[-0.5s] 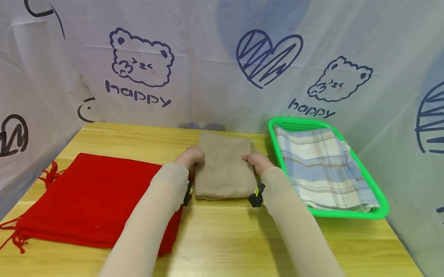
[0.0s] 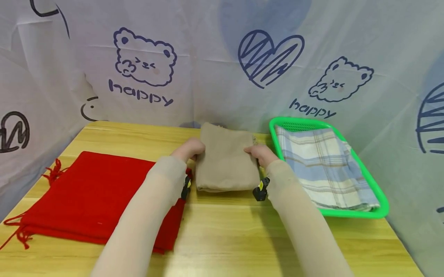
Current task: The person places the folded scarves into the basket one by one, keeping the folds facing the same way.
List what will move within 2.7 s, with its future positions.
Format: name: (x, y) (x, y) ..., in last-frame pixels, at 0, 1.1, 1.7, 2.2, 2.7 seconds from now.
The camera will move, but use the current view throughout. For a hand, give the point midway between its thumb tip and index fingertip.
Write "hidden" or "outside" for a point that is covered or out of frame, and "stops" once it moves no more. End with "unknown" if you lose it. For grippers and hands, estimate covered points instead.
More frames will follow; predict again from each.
beige folded scarf: (227, 158) (249, 142) (279, 142) (304, 143) (331, 142)
left hand: (200, 149) (221, 132) (247, 131) (269, 131) (293, 132)
right hand: (242, 149) (261, 133) (289, 132) (311, 133) (337, 130)

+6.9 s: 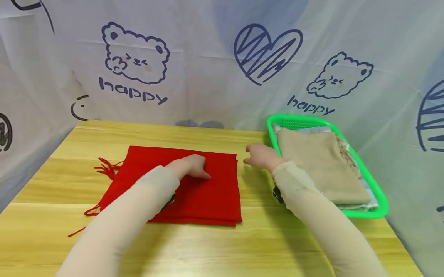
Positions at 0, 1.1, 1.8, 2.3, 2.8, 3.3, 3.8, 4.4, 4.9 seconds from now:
red fringed scarf: (178, 185) (189, 184) (202, 185) (205, 184) (217, 191) (216, 191) (224, 186) (224, 181) (223, 181)
left hand: (204, 172) (179, 175) (200, 169) (202, 169) (205, 176) (208, 173) (209, 173) (192, 164) (198, 166)
right hand: (242, 155) (235, 177) (237, 167) (231, 175) (232, 168) (233, 185) (230, 170) (246, 163) (242, 163)

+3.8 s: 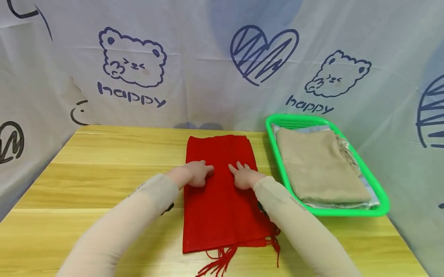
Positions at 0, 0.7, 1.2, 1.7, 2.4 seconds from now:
red fringed scarf: (223, 187) (223, 182) (223, 183) (223, 180) (227, 167)
left hand: (209, 174) (192, 166) (197, 168) (199, 166) (205, 143)
right hand: (230, 171) (246, 163) (242, 163) (240, 160) (242, 143)

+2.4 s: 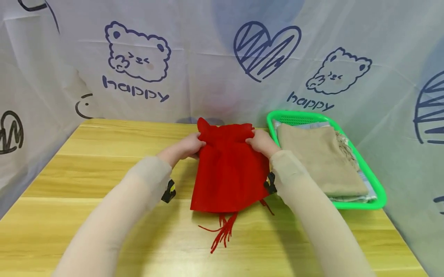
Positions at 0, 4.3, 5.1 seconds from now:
red fringed scarf: (229, 162) (324, 158) (317, 157)
left hand: (207, 139) (304, 168) (307, 177)

